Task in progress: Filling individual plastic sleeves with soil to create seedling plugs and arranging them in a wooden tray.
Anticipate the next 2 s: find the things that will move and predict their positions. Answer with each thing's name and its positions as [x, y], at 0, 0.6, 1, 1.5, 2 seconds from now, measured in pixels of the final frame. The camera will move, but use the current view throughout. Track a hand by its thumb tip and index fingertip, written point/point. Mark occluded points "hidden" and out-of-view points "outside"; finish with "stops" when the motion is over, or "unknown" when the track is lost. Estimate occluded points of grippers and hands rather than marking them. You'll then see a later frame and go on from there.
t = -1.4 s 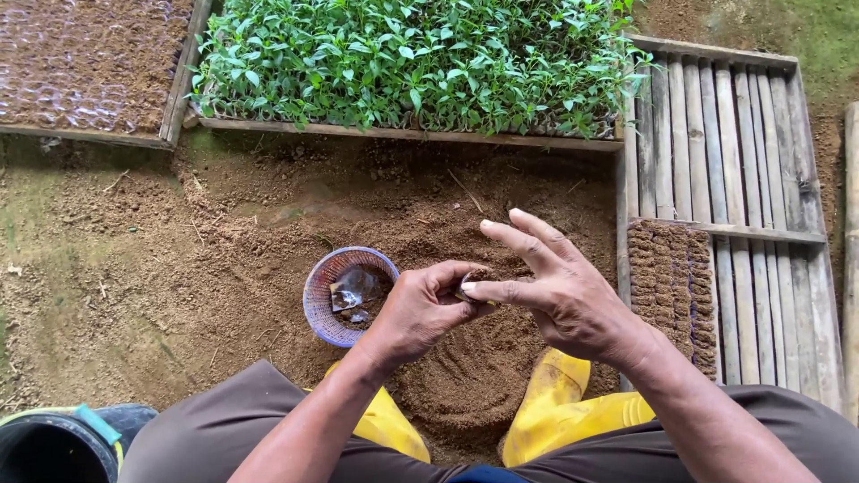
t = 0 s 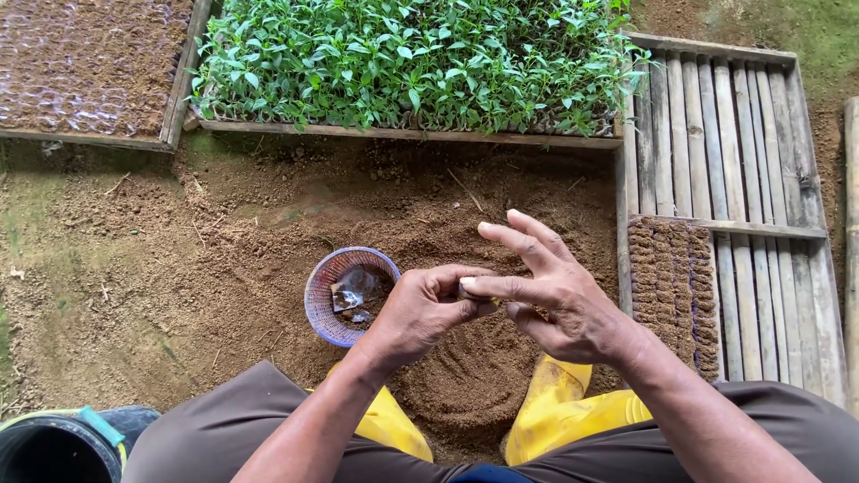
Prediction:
left hand: [498, 307]/[500, 273] [494, 317]/[495, 279] [490, 310]/[493, 276] [498, 316]/[503, 279] [486, 323]/[498, 300]
right hand: [514, 304]/[464, 283] [540, 286]/[477, 275] [544, 291]/[467, 279] [552, 290]/[471, 273] [547, 301]/[473, 275]

